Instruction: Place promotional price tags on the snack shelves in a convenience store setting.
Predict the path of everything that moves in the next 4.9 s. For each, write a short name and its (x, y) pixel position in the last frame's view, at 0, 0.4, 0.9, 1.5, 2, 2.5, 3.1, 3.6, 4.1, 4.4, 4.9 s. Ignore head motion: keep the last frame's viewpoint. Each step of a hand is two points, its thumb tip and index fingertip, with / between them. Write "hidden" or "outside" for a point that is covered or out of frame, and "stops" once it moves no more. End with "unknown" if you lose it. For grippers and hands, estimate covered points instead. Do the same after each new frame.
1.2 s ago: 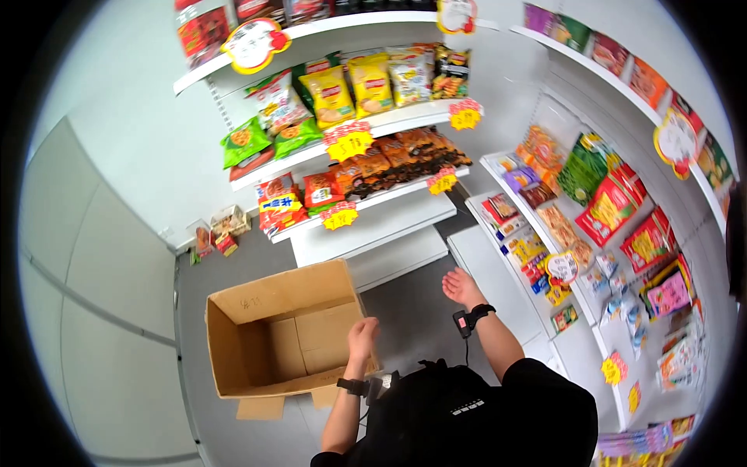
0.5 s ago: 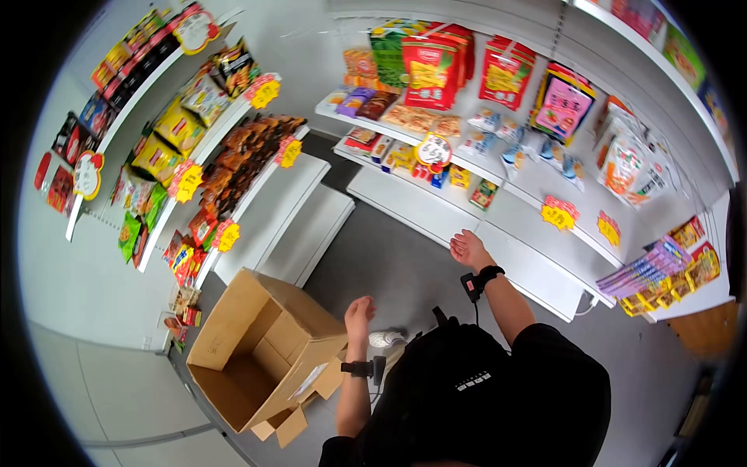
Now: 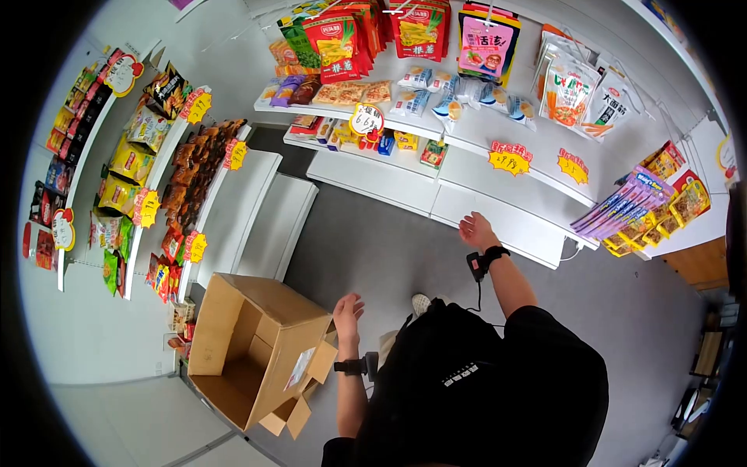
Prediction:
yellow and red starburst price tag: (573, 167) (573, 167) (573, 167) (573, 167) (573, 167) (573, 167) (570, 166) (566, 166) (567, 158) (559, 168) (483, 262)
left hand: (351, 297)/(355, 295) (359, 323)/(362, 319) (419, 358)/(421, 353) (471, 320)/(471, 316) (498, 303)/(496, 299) (498, 311)/(494, 306) (499, 305)/(497, 301) unknown
right hand: (471, 212)/(465, 217) (491, 229)/(483, 233) (542, 261)/(534, 264) (581, 230)/(573, 231) (586, 180)/(581, 182) (578, 168)/(586, 163) (582, 174)/(588, 170) (580, 167)/(580, 168) (579, 162)/(580, 161) (573, 180)/(575, 176) (516, 266)/(515, 265)

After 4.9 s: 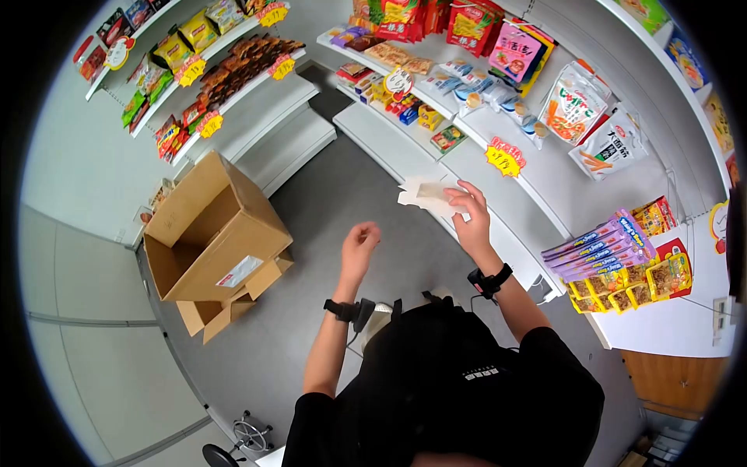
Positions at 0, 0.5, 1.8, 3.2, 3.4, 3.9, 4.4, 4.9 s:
yellow and red starburst price tag: (430, 196) (388, 190) (339, 133) (384, 122) stops
left hand: (376, 233)/(374, 226) (371, 205)/(355, 178) (298, 122)/(300, 123) (316, 146)/(319, 147) (315, 146)/(319, 148) (309, 152)/(312, 155) (305, 151)/(309, 154) (282, 130)/(286, 132)
right hand: (459, 211)/(456, 205) (413, 205)/(409, 197) (340, 124)/(345, 124) (382, 117)/(387, 115) (382, 117)/(389, 114) (379, 117)/(391, 114) (379, 116)/(392, 112) (372, 116)/(378, 120)

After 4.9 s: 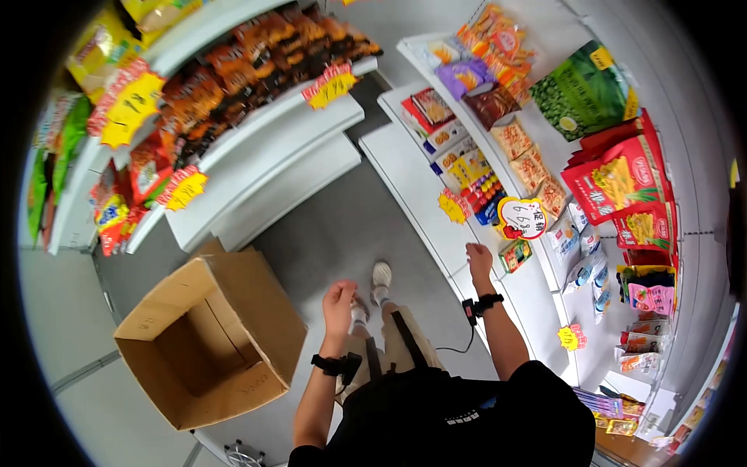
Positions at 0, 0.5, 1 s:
left hand: (350, 284)/(355, 285) (320, 317)/(327, 315) (325, 362)/(332, 360)
right hand: (467, 245)/(469, 246) (494, 270)/(489, 265) (522, 292)/(516, 284)

